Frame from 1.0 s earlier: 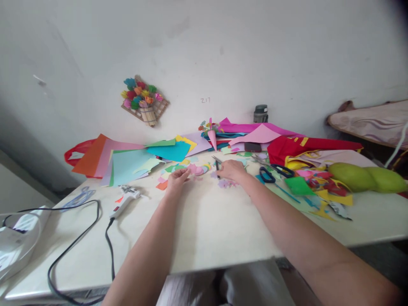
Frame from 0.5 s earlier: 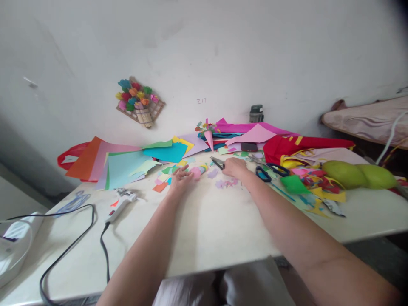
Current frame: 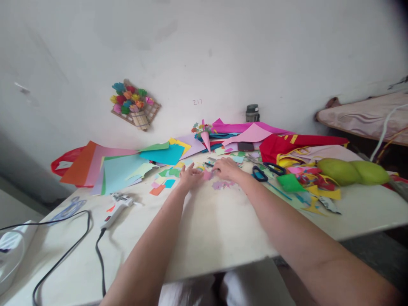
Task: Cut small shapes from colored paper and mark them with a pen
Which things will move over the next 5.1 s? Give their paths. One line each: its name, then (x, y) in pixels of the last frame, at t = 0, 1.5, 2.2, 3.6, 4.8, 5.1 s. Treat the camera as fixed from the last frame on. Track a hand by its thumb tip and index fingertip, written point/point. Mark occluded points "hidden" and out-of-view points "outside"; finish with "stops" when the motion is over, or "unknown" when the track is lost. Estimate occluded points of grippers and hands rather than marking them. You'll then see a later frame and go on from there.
right hand: (218, 171)/(213, 171) (214, 176)/(213, 167) (218, 185)/(213, 163) (206, 171)/(206, 169) (198, 162)/(198, 164) (194, 165)/(193, 165)

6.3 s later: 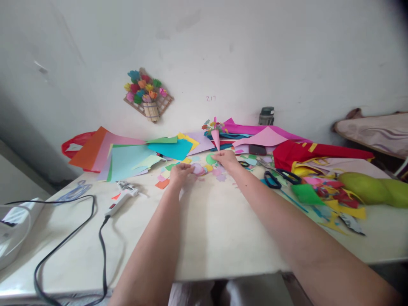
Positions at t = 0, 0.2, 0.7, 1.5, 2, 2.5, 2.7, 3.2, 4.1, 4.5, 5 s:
green paper circle: (211, 159) (215, 162) (217, 164) (205, 166) (210, 178) (210, 179) (210, 179) (209, 179) (209, 179) (208, 179) (209, 172)
lilac paper flower cutout: (221, 177) (221, 177) (221, 177) (221, 177) (221, 177) (221, 177) (221, 177) (221, 177) (220, 175) (219, 173) (213, 172)
left hand: (195, 167)/(192, 168) (192, 169)/(190, 167) (208, 178)/(196, 164) (204, 167)/(202, 171) (209, 176)/(202, 181) (210, 177)/(202, 183) (210, 177)/(202, 184) (208, 178)/(202, 183) (208, 178)/(202, 182) (207, 178)/(202, 182) (211, 173)/(205, 175)
right hand: (211, 156)/(213, 158) (215, 159)/(216, 160) (218, 160)/(218, 161) (215, 163)/(214, 164) (221, 173)/(223, 173) (223, 177)/(223, 176) (223, 175)/(221, 174) (222, 170)/(218, 168) (221, 179)/(224, 177) (223, 176)/(227, 176) (214, 175)/(216, 174)

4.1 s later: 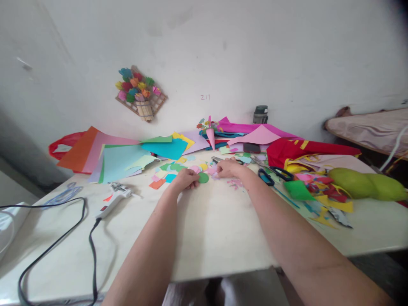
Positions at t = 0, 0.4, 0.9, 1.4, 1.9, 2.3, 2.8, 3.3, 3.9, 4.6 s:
green paper circle: (203, 178) (203, 178) (204, 171) stops
lilac paper flower cutout: (215, 174) (214, 172) (207, 171) (206, 171) (206, 172) (204, 170) stops
left hand: (203, 177)/(197, 181) (201, 177)/(197, 181) (205, 171)/(200, 174) (206, 169)/(200, 173) (205, 169)/(200, 174) (205, 171)/(200, 173) (204, 168)/(200, 173) stops
right hand: (216, 177)/(219, 176) (218, 175)/(221, 175) (209, 174)/(211, 172) (205, 169)/(207, 168) (203, 170)/(208, 169) stops

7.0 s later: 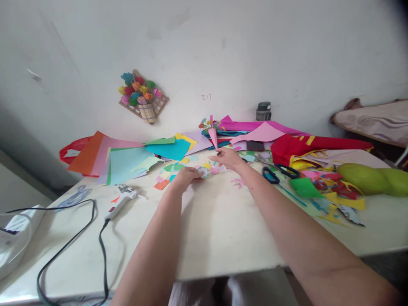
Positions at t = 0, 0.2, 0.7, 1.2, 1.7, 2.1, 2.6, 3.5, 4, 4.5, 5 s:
green paper circle: hidden (200, 168) (198, 171) (195, 165) (194, 168) (199, 174) (200, 176) (201, 181) stops
lilac paper flower cutout: hidden (200, 168) (198, 171) (195, 165) (194, 168) (199, 174) (200, 176) (201, 181) stops
black pen: (219, 153) (220, 152) (219, 150) (223, 150) (212, 162) (209, 162) (209, 166) (216, 160) (212, 168) (209, 171) (209, 171)
right hand: (211, 158)/(214, 153) (214, 154)/(215, 151) (221, 140)/(219, 148) (217, 145)/(214, 149) (207, 161)/(206, 161) (202, 166)/(201, 164) (202, 171)/(200, 168) (205, 156)/(203, 161) (198, 173)/(200, 177) (197, 177)/(200, 180) (196, 178)/(202, 181)

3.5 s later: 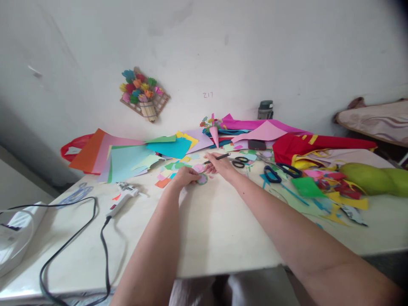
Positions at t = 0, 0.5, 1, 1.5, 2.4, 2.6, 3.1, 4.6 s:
black pen: (217, 159) (213, 167) (210, 169) (210, 169) (213, 157) (213, 160) (214, 158) (210, 158)
left hand: (203, 177)/(199, 179) (204, 179)/(199, 179) (195, 182)/(195, 175) (190, 183)/(197, 181) (207, 189)/(205, 180) stops
right hand: (206, 154)/(204, 160) (199, 171)/(201, 176) (198, 176)/(201, 179) (197, 176)/(203, 180) (202, 163)/(204, 169) (201, 167)/(203, 171) stops

